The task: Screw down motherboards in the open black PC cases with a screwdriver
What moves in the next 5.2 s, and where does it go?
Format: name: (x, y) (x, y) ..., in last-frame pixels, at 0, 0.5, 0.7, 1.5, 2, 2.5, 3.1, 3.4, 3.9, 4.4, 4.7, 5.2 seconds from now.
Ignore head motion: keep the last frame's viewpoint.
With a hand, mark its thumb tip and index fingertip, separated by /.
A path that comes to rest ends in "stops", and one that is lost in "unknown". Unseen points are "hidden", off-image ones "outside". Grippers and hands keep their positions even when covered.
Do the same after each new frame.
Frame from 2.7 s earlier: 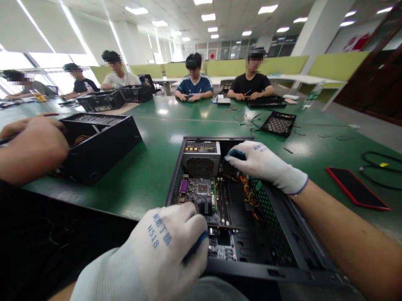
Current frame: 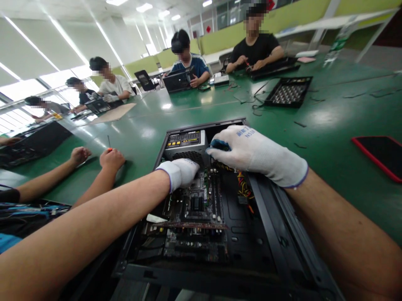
black PC case with yellow-labelled power supply: (214, 209) (214, 209) (214, 209) (207, 211) (191, 189) (123, 176) (100, 176) (77, 160) stops
black PC case with yellow-labelled power supply: (178, 82) (178, 82) (178, 82) (178, 82) (178, 82) (178, 82) (178, 82) (178, 82) (178, 82) (178, 82) (167, 116) (170, 117)
right hand: (209, 151)/(216, 153) (210, 151)/(216, 153) (209, 151)/(216, 153) (238, 155)/(245, 128) unknown

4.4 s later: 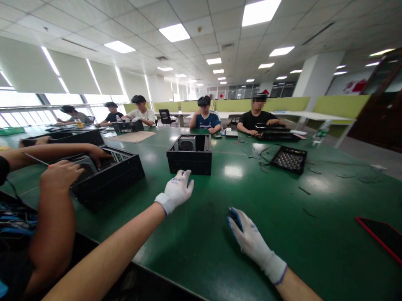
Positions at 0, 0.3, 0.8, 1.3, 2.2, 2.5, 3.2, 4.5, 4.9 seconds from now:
black PC case with yellow-labelled power supply: (190, 156) (191, 154) (193, 156) (198, 184) (202, 250) (203, 250) (210, 253) (219, 253) (224, 257)
dark blue CPU cooler fan: hidden hidden hidden (192, 226) (192, 226) (192, 226) (199, 220) (227, 201) (229, 204)
left hand: (192, 180)/(190, 172) (191, 162)/(187, 152) (188, 160)/(189, 152) (196, 198)/(194, 190) outside outside outside outside (208, 239)/(208, 229)
right hand: (230, 219)/(229, 209) (229, 216)/(230, 208) (230, 215)/(230, 207) (245, 209)/(243, 199) outside unknown

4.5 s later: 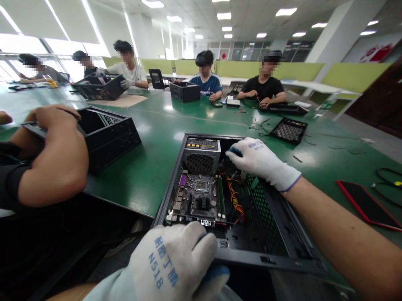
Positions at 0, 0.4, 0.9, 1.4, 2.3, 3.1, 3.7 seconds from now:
dark blue CPU cooler fan: (231, 163) (235, 165) (239, 162) stops
left hand: (217, 265)/(210, 251) (212, 194)/(211, 187) (203, 190)/(210, 180) (204, 188)/(206, 181) stops
right hand: (227, 153)/(232, 156) (230, 156)/(229, 157) (232, 157)/(230, 157) stops

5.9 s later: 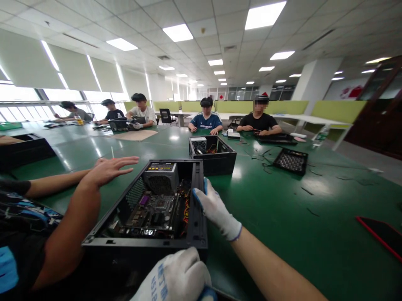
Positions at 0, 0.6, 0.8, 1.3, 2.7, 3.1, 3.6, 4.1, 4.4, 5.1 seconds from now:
black PC case with yellow-labelled power supply: (160, 213) (109, 171) stops
black PC case with green motherboard: (212, 154) (207, 155) (207, 154) (212, 166) (240, 234) (250, 259) (251, 257) (251, 258) (250, 256) (243, 263)
CPU cooler fan with light blue blades: hidden hidden hidden (202, 160) (202, 160) (216, 225) (238, 213) (239, 200) stops
left hand: (136, 166)/(143, 174) (179, 239)/(188, 232) (184, 233)/(187, 233) (183, 232)/(187, 234) outside outside outside outside outside (226, 235)/(224, 223)
right hand: (189, 186)/(192, 175) (202, 165)/(208, 153) (209, 163)/(212, 152) (210, 175)/(212, 166) unknown

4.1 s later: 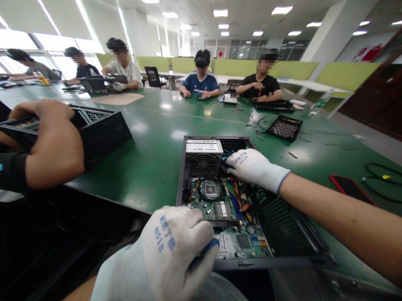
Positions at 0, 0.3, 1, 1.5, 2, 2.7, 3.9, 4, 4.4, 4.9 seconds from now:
left hand: (213, 244)/(203, 252) (214, 244)/(205, 247) (214, 192)/(214, 183) (213, 197)/(214, 184) (214, 193)/(212, 184) (213, 189)/(213, 182) (208, 186)/(211, 179) (209, 187)/(211, 179) (214, 192)/(212, 182) (213, 195)/(212, 184)
right hand: (229, 170)/(233, 167) (228, 168)/(235, 163) (233, 163)/(235, 158) (233, 166)/(233, 159) (235, 161)/(237, 158) stops

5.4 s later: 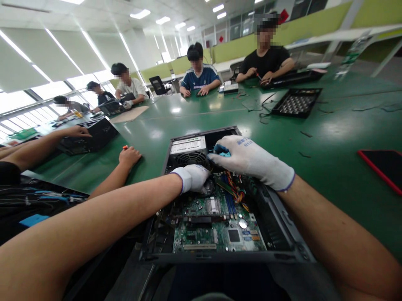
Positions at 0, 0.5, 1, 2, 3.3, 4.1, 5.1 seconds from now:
black PC case with green motherboard: (217, 201) (217, 201) (217, 201) (217, 201) (140, 170) (88, 165) (88, 165)
CPU cooler fan with light blue blades: (220, 155) (219, 156) (217, 159) (214, 158) (172, 142) (172, 142) hidden
left hand: (205, 193)/(207, 178) (206, 195)/(208, 180) (203, 193)/(206, 179) (206, 195)/(206, 180) (157, 217)/(164, 218) (180, 191)/(183, 191) (182, 190)/(181, 194)
right hand: (211, 156)/(216, 152) (213, 152)/(220, 154) (220, 161)/(227, 161) (222, 159)/(227, 160) (178, 171)/(188, 147) (204, 168)/(211, 157) (229, 165)/(230, 166)

